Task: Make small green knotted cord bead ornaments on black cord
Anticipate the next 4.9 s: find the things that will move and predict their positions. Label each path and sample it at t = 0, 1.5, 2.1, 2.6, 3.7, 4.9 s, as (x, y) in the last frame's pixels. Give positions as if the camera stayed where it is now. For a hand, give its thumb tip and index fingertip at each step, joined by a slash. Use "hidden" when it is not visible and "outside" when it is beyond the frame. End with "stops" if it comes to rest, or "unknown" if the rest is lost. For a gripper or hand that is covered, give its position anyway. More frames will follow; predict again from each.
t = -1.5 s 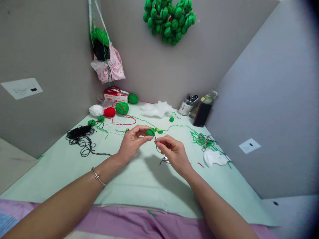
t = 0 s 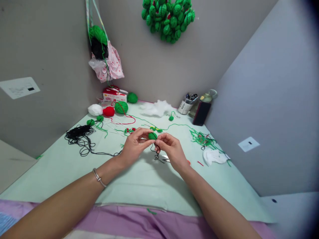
length of black cord: (158, 154) (172, 136) (159, 151) (154, 155) (150, 153) (162, 149)
left hand: (155, 141)/(153, 133) (148, 142)/(149, 139) (153, 142)/(153, 134) (152, 144)/(156, 139) (149, 139)/(151, 132) (155, 145)/(156, 138)
right hand: (156, 140)/(158, 142) (205, 119)/(206, 122) (162, 138)/(160, 138) (159, 143)/(158, 145) (150, 143)/(149, 145) (161, 138)/(161, 142)

